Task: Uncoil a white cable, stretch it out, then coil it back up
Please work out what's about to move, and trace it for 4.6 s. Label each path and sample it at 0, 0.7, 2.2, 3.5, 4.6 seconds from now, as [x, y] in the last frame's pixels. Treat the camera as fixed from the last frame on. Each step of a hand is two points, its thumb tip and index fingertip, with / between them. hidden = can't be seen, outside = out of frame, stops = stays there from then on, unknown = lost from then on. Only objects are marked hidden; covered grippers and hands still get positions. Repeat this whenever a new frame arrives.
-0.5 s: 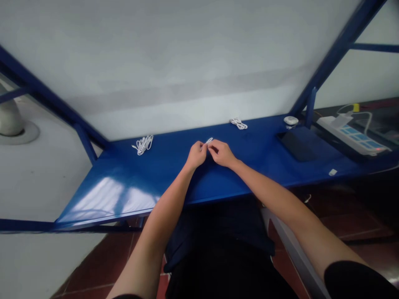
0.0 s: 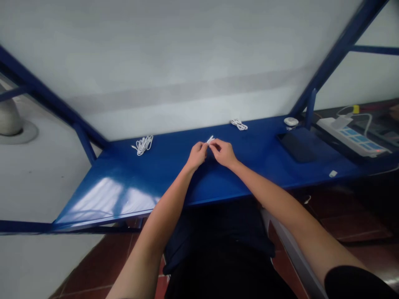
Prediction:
right hand: [211, 145]/[208, 147] [211, 145]/[210, 144] [209, 148]/[210, 149] [212, 147]/[211, 147] [209, 153]/[216, 140]

